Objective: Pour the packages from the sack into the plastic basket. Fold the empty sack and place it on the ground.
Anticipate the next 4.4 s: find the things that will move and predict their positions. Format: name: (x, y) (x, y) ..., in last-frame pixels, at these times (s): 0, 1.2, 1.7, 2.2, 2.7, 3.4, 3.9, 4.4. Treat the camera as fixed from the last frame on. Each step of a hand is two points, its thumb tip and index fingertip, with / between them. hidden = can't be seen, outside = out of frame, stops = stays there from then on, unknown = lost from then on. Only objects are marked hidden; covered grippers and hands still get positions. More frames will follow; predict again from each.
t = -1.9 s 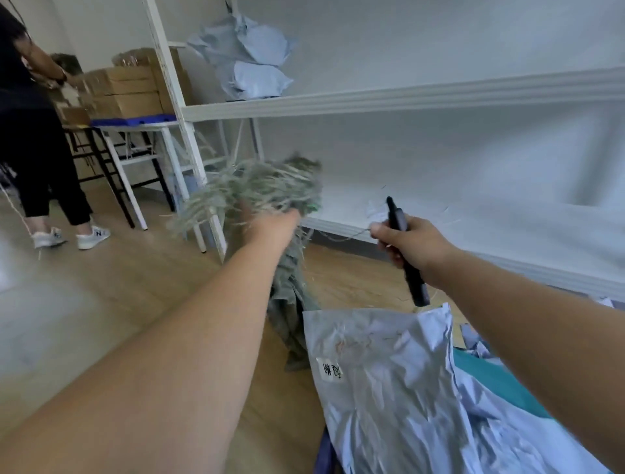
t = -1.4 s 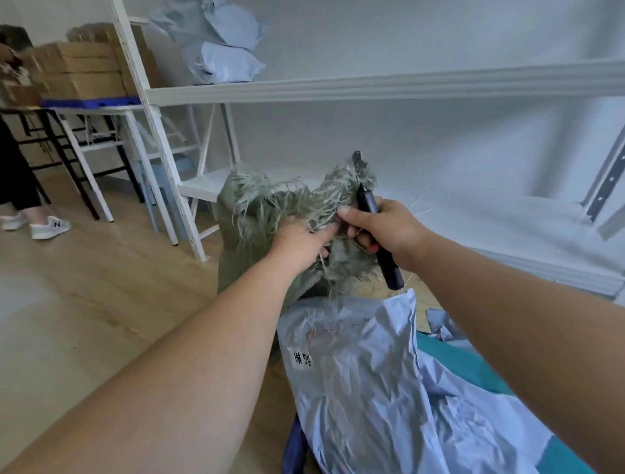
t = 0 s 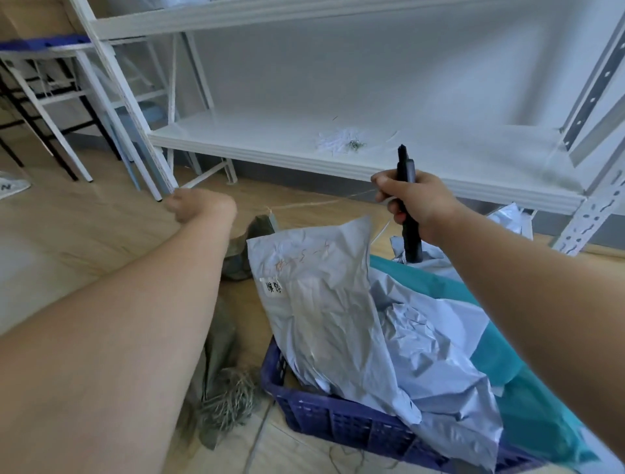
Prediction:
black utility knife: (408, 205) (581, 318) outside outside outside outside (540, 271) (502, 320)
grey mailer package with white label: hidden (599, 429) (599, 429) (599, 429) (616, 416) (532, 238) (491, 252) (463, 285)
teal mailer package: (542, 420) (542, 420) (544, 379) (493, 386) (488, 388) (524, 405) stops
left hand: (212, 203)/(186, 195) (503, 302)/(493, 280) (562, 435)/(571, 399) (570, 452)/(568, 443) (570, 442)/(567, 443) (521, 279)/(573, 209) (525, 320)/(500, 278) (489, 316)/(465, 294)
right hand: (376, 180)/(373, 182) (536, 282)/(532, 279) (611, 381)/(603, 372) outside outside (603, 285)/(624, 278) (524, 265)/(514, 265) (485, 312)/(482, 309)

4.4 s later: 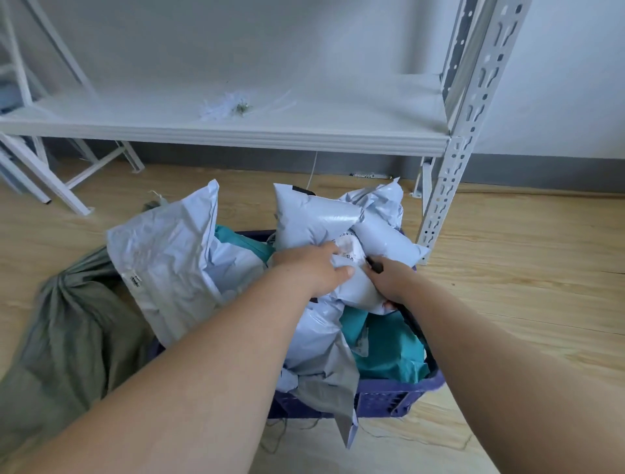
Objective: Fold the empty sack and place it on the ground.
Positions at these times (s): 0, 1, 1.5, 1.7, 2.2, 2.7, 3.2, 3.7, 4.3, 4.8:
black utility knife: (379, 268) (327, 254) (340, 245) (331, 238) (309, 255) (199, 240) (207, 267) (218, 306) (256, 325) (347, 330)
grey mailer package with white label: (342, 239) (328, 234) (336, 232) (336, 231) (350, 232) (237, 197) (225, 231) (231, 255) (221, 245) (217, 262)
grey mailer package with red writing: (171, 264) (171, 264) (171, 264) (184, 291) (195, 295) (196, 361) stops
left hand: (354, 267)/(340, 248) (311, 298)/(291, 265) (301, 270)/(289, 238) (229, 255)/(213, 214) (265, 320)/(239, 257) (170, 281)/(169, 271) (197, 322)/(175, 291) (221, 347)/(214, 314) (211, 327)/(191, 305) (312, 326)/(284, 275)
right hand: (361, 263)/(365, 260) (308, 276)/(322, 232) (318, 261)/(334, 220) (306, 252)/(325, 209) (296, 283)/(303, 246) (214, 247)/(196, 235) (201, 290)/(196, 264) (224, 317)/(220, 299) (235, 330)/(223, 311) (328, 291)/(328, 281)

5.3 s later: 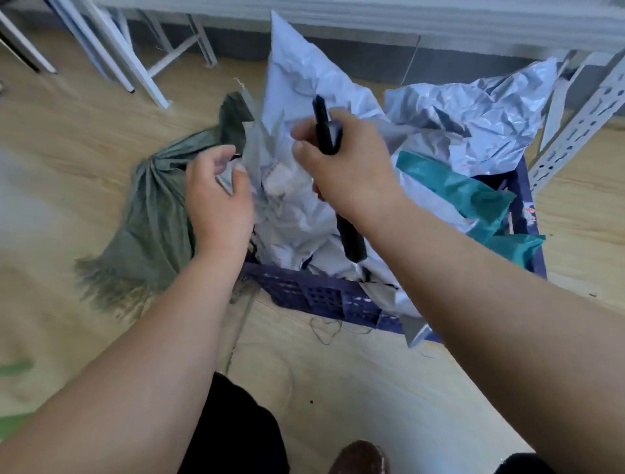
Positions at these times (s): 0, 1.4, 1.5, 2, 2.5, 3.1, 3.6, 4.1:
green woven sack: (156, 210) (167, 182) (161, 174) (44, 134) hidden hidden hidden hidden
black utility knife: (339, 186) (246, 260) (248, 257) (521, 270) hidden hidden hidden hidden
left hand: (235, 163)/(233, 148) (145, 251)/(144, 252) (133, 262)/(132, 264) (144, 291)/(146, 302) unknown
right hand: (302, 141)/(298, 136) (221, 223)/(217, 226) (220, 211)/(215, 219) (419, 243)/(376, 223) unknown

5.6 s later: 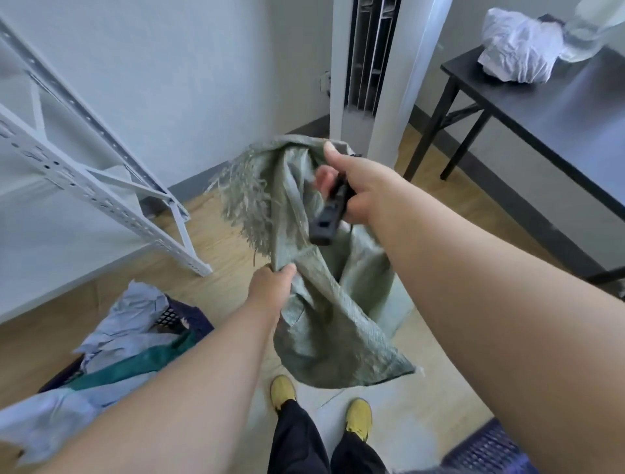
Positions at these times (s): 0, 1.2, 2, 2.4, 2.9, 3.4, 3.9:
green woven sack: (322, 274) (352, 298) (334, 279) (337, 265) (309, 281) (330, 280) (314, 279)
black utility knife: (332, 208) (411, 240) (453, 160) (438, 160) (379, 258) (377, 230) (369, 205)
left hand: (290, 263)/(287, 275) (307, 230)/(310, 217) (268, 227)/(253, 226) (256, 163)/(256, 163) (292, 155)/(289, 168) (376, 236)/(342, 191) (294, 193)/(308, 175)
right hand: (315, 151)/(317, 163) (371, 203)/(388, 194) (445, 170)/(444, 165) (423, 162)/(431, 167) (307, 241)/(325, 232) (367, 191)/(359, 192) (314, 169)/(329, 176)

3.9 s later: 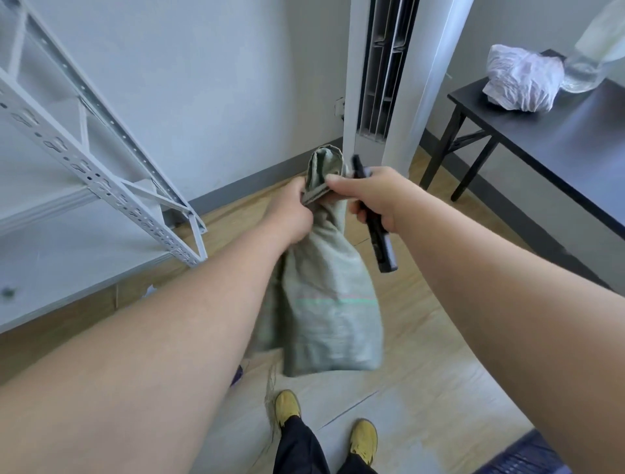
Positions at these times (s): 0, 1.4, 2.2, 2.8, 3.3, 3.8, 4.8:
green woven sack: (322, 283) (305, 204) (315, 208) (318, 280) (316, 270) (307, 250) (319, 265)
black utility knife: (374, 217) (397, 187) (387, 234) (410, 247) (418, 247) (378, 202) (338, 212)
left hand: (307, 205)/(320, 190) (298, 211)/(318, 214) (272, 147)/(318, 176) (278, 210)/(258, 226) (278, 229)/(242, 209) (265, 201)/(259, 184) (298, 271)/(260, 238)
right hand: (325, 184)/(338, 190) (366, 136)/(371, 148) (366, 189)/(384, 194) (377, 216)/(393, 215) (394, 217)/(399, 212) (352, 222)/(360, 176) (298, 172)/(310, 178)

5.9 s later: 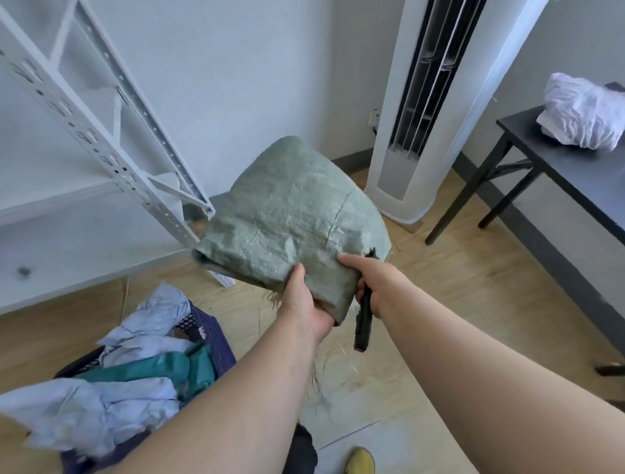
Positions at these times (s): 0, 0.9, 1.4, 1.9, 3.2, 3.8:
green woven sack: (293, 220) (253, 219) (254, 233) (257, 262) (226, 227) (226, 227)
black utility knife: (366, 303) (307, 259) (290, 249) (289, 279) (256, 259) (182, 217)
left hand: (306, 261)/(339, 269) (264, 277)/(259, 241) (245, 259)/(251, 242) (257, 285)/(256, 272) (257, 270)/(260, 267) (185, 234)/(192, 238)
right hand: (331, 257)/(350, 270) (292, 235)/(300, 239) (277, 236)/(280, 239) (285, 279)/(275, 273) (258, 263)/(253, 269) (177, 230)/(178, 237)

